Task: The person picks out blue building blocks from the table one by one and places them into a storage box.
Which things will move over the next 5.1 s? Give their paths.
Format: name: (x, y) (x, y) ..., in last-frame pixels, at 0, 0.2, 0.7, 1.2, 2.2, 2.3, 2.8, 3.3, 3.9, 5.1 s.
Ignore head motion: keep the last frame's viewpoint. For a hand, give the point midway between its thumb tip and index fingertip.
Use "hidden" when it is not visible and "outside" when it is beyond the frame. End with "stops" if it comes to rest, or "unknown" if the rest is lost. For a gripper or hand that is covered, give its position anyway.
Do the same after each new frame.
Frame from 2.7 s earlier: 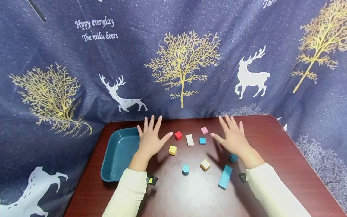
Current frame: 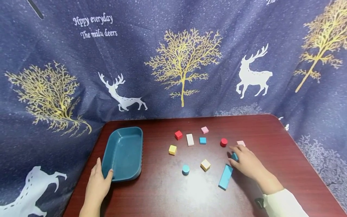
teal storage box: (123, 154) (123, 154) (123, 153) (124, 153) (125, 154) (125, 153) (128, 154) (133, 153) (140, 152) (145, 152)
blue cylinder block: (235, 157) (235, 157) (234, 157) (234, 157) (228, 154) (226, 154) (220, 151) (212, 150) (204, 149) (172, 153)
left hand: (103, 165) (103, 166) (100, 167) (100, 166) (101, 166) (101, 166) (105, 166) (111, 164) (118, 162) (125, 162)
right hand: (229, 154) (230, 155) (232, 156) (233, 157) (228, 154) (226, 153) (220, 151) (212, 148) (203, 150) (171, 154)

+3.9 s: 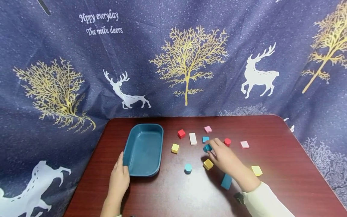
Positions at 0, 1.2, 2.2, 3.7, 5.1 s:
blue cylinder block: (208, 148) (175, 152) hidden (151, 161) (151, 161)
right hand: (207, 149) (174, 153) (155, 163) (150, 163) (148, 162)

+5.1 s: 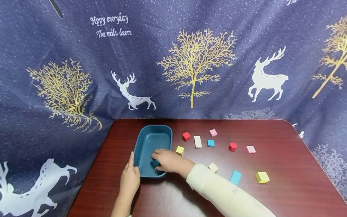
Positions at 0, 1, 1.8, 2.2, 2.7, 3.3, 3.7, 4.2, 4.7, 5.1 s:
right hand: (152, 164) (148, 163) (158, 153) (164, 151) (170, 156) (178, 165) (183, 168) (186, 170) (189, 174) (190, 174)

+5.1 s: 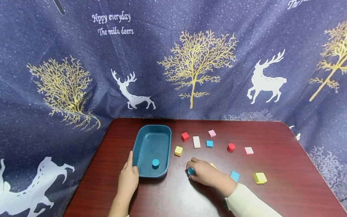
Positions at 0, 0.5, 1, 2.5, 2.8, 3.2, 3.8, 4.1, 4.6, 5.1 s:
blue cylinder block: (191, 171) (191, 171) (189, 168) (178, 160) (174, 157) (168, 157) (157, 158) (151, 158) (146, 159) (142, 160)
right hand: (189, 174) (188, 173) (185, 171) (175, 161) (171, 158) (165, 158) (153, 159) (147, 159) (142, 159) (139, 161)

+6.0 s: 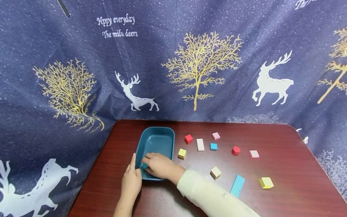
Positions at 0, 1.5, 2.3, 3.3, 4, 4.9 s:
right hand: (143, 167) (142, 166) (140, 162) (146, 156) (159, 156) (181, 160)

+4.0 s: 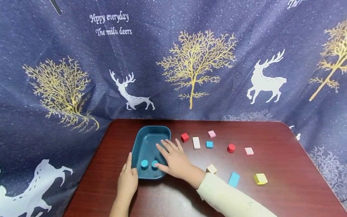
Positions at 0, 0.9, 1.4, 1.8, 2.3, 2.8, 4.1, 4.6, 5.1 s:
right hand: (155, 155) (177, 159) (189, 164) (200, 168) (211, 173) (222, 180) (227, 188) (226, 188) (225, 186)

